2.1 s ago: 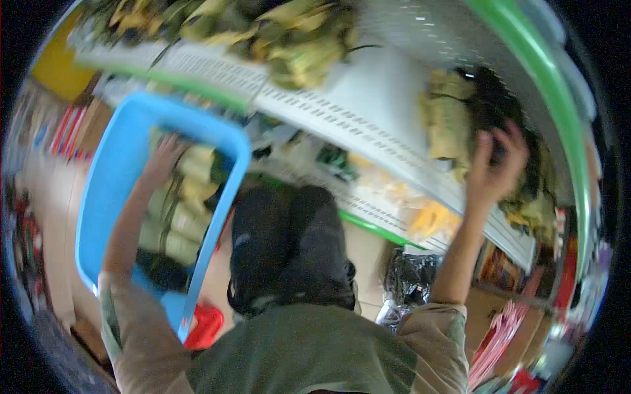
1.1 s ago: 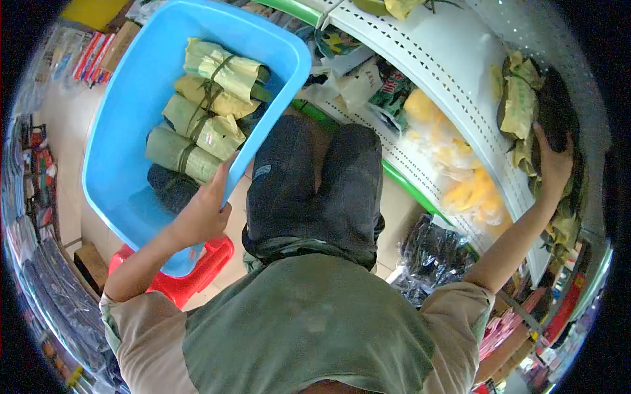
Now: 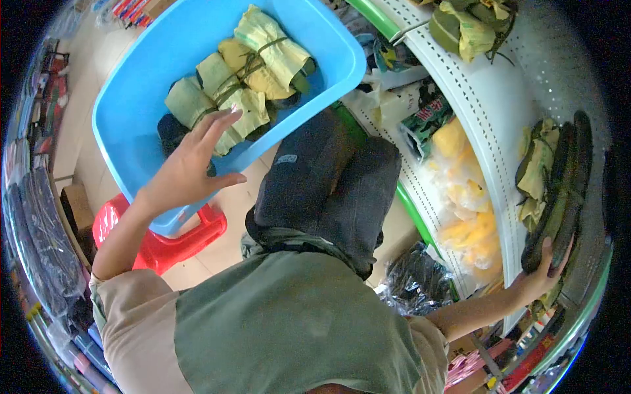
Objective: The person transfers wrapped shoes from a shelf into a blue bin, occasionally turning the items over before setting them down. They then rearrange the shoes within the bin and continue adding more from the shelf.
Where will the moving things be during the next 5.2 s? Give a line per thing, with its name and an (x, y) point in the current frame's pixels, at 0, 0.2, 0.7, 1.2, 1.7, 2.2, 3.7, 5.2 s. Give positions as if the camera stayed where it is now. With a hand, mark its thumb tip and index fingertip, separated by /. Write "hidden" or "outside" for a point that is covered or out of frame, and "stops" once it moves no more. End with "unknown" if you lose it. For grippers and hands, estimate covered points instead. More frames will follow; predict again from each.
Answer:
blue plastic bin: (222, 98) (222, 98) (222, 98) (222, 98) (222, 100) (209, 90) (205, 94) (206, 107)
tied pair of green shoes with black soles: (560, 192) (538, 161) (230, 36) (246, 35) (216, 78) stops
left hand: (237, 178)/(241, 111) (225, 179)/(232, 126) (291, 215)/(290, 199) (243, 218)/(243, 211) (133, 174)/(123, 163) (109, 149)/(103, 139) (207, 145)/(204, 144) (238, 160)/(230, 156)
right hand: (552, 240)/(568, 234) (526, 243)/(560, 216) (257, 59)/(254, 4) (280, 62)/(267, 34) (314, 17)/(330, 9) (297, 13)/(315, 8) (289, 5)/outside (289, 0)/outside

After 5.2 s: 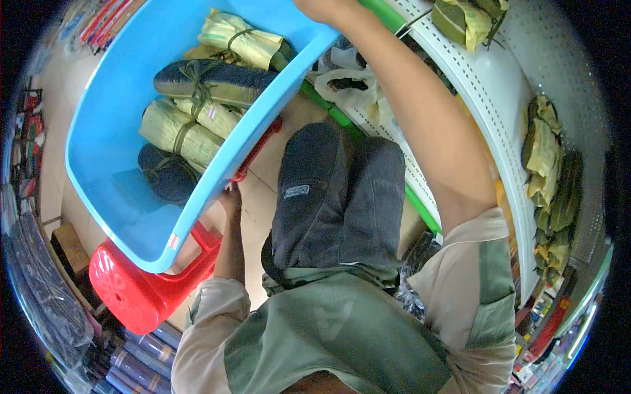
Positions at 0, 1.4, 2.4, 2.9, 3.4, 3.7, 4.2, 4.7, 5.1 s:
tied pair of green shoes with black soles: (212, 84) (212, 84) (213, 109) (211, 97) (228, 92) (235, 85) stops
paper-wrapped pair of green shoes: (541, 148) (541, 148) (541, 148) (541, 148) (541, 148) (541, 148) (542, 134) (539, 135) (544, 136)
red plastic stool: (254, 153) hidden (260, 166) stops
left hand: (231, 177)/(221, 174) (236, 192)/(219, 191) (192, 133)/(221, 93) (215, 90)/(223, 84) (202, 78)/(179, 48) (205, 87)/(181, 64) (234, 55)/(227, 20) (262, 48)/(268, 7) (289, 49)/(297, 11)
right hand: outside (286, 21)/(295, 11) (503, 112)/(513, 93) (495, 108)/(499, 97) (492, 106)/(497, 96) (530, 132)/(541, 124) (535, 130)/(555, 137) (533, 137)/(556, 134) (551, 144)/(557, 139)

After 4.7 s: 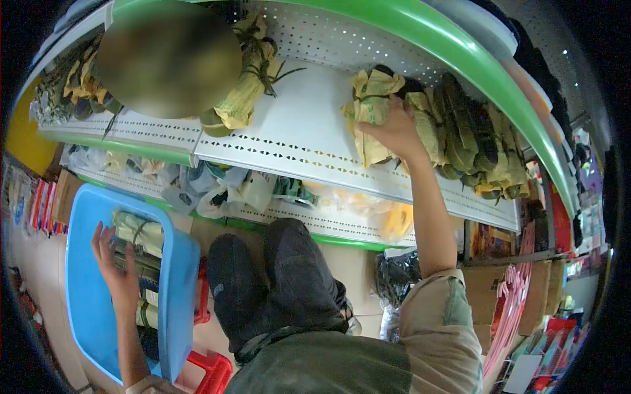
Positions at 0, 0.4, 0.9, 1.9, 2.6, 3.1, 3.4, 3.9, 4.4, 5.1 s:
paper-wrapped pair of green shoes: (375, 113) (372, 113) (336, 152) (137, 325) (134, 292) (139, 301) stops
paper-wrapped pair of green shoes: (424, 123) (424, 123) (424, 123) (424, 123) (424, 123) (424, 123) (424, 123) (415, 124) (409, 126) (422, 130)
scrap of yellow wrapping paper: (349, 116) (349, 116) (349, 116) hidden hidden hidden (336, 248) hidden hidden hidden
left hand: (125, 247)/(111, 227) (125, 255)/(114, 238) (126, 243)/(116, 209) (118, 311)/(129, 308) (119, 310)/(129, 309) (105, 315)/(106, 318) (80, 288)/(72, 283) (88, 261)/(72, 242) (89, 268)/(80, 249) (106, 266)/(99, 247)
right hand: (359, 129)/(390, 94) (367, 123)/(388, 100) (368, 187)/(362, 144) (277, 188)/(270, 160) (337, 267)/(335, 260) (315, 250)/(309, 253) (329, 255)/(330, 249) (406, 148)/(431, 130) (403, 159)/(428, 133) (426, 159)/(433, 146)

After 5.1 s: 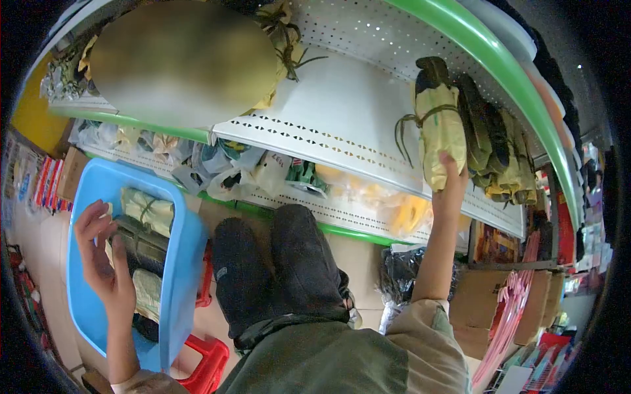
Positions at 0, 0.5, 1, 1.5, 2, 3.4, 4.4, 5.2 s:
paper-wrapped pair of green shoes: (440, 126) (418, 125) (308, 134) (96, 299) (141, 324) stops
tied pair of green shoes with black soles: (474, 123) (474, 123) (474, 123) (474, 123) (474, 123) (472, 111) (121, 241) (137, 207)
tied pair of green shoes with black soles: (496, 140) (496, 140) (496, 140) (496, 140) (496, 140) (496, 140) (496, 140) (482, 126)
left hand: (113, 238)/(107, 218) (128, 233)/(125, 216) (154, 273)/(144, 204) (81, 300)/(90, 284) (133, 321)/(137, 323) (134, 279)/(120, 260) (93, 250)/(106, 236) (124, 221)/(126, 214)
right hand: (444, 154)/(450, 142) (451, 155)/(429, 137) (348, 207)/(320, 170) (182, 310)/(151, 251) (231, 237)/(224, 202) (465, 141)/(493, 124) (192, 287)/(152, 255) (465, 142)/(488, 136)

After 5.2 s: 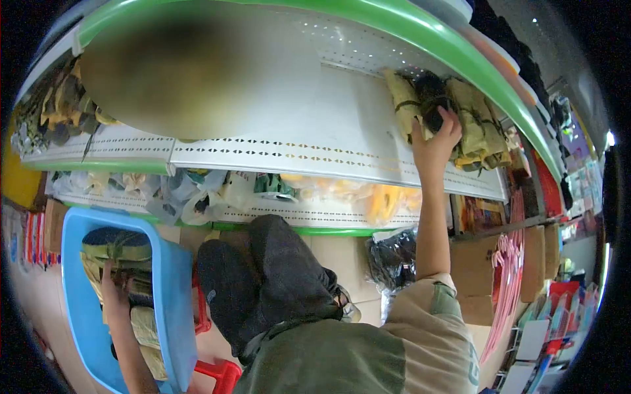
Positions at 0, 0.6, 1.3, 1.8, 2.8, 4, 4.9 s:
tied pair of green shoes with black soles: (434, 100) (456, 96) (110, 313) (121, 307) (115, 329) stops
paper-wrapped pair of green shoes: (404, 103) (404, 103) (404, 103) (404, 103) (408, 110) (119, 293) (131, 355)
left hand: (109, 263)/(110, 257) (93, 286)/(93, 278) (98, 315)/(94, 292) (114, 302)/(115, 305) (77, 319)/(66, 318) (112, 316)/(104, 297) (125, 356)/(109, 361)
right hand: (419, 120)/(442, 109) (452, 111)/(479, 110) (179, 346)/(142, 277) (236, 240)/(228, 221) (409, 132)/(427, 116) (203, 300)/(190, 281) (242, 233)/(236, 234)

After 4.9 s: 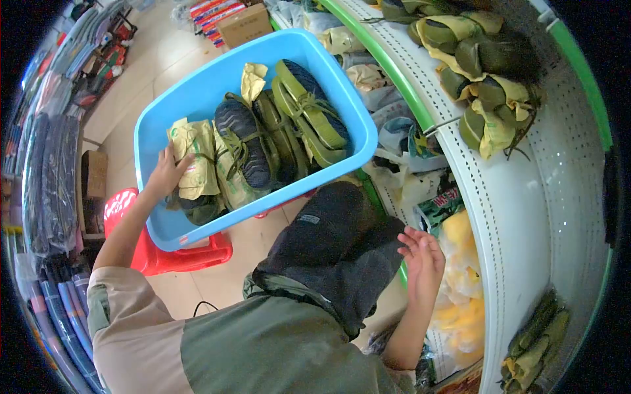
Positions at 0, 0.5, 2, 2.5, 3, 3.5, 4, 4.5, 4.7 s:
tied pair of green shoes with black soles: (310, 110) (310, 110) (310, 110) (310, 110) (310, 110) (308, 102) (316, 104) (318, 106) (325, 106)
tied pair of green shoes with black soles: (532, 323) (532, 323) (541, 273) (287, 93) (251, 104) (255, 105) (271, 115) (280, 119) (277, 116)
left hand: (190, 157)/(170, 140) (230, 117)/(231, 87) (320, 164)/(335, 150) (288, 112)/(269, 81) (268, 95)/(259, 88) (267, 95)/(251, 93) (291, 111)/(253, 100) (300, 132)/(274, 97) (276, 128)/(268, 96)
right hand: (424, 240)/(415, 232) (470, 278)/(466, 272) (519, 328)/(523, 314) (292, 205)/(356, 127) (287, 149)/(307, 96) (320, 125)/(332, 68) (331, 104)/(342, 70) (331, 108)/(344, 75) (336, 111)/(362, 79)

